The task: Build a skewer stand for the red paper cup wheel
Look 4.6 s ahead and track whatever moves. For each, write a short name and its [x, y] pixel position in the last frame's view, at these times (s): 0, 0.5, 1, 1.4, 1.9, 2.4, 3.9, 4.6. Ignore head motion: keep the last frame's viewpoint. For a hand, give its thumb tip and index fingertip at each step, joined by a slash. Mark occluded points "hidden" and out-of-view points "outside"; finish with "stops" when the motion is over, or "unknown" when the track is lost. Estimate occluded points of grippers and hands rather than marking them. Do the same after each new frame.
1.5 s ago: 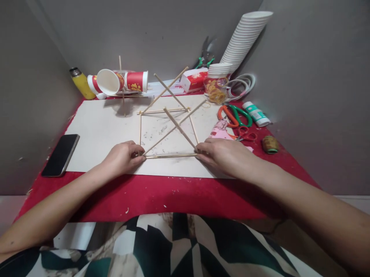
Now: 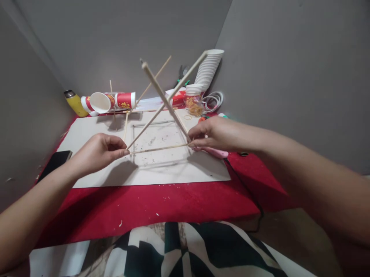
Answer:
wooden skewer stand: [159, 119] [148, 144] [150, 143] [149, 140] [153, 139] [152, 137] [146, 142] [148, 143]
left hand: [130, 154]/[126, 157] [128, 171]/[126, 176] unknown
right hand: [190, 145]/[195, 149] [177, 165]/[179, 168] [174, 163]/[176, 166] [172, 160]/[175, 166] [171, 158]/[172, 160] [173, 159]/[172, 158] [137, 113]/[138, 114] [139, 118]/[140, 116]

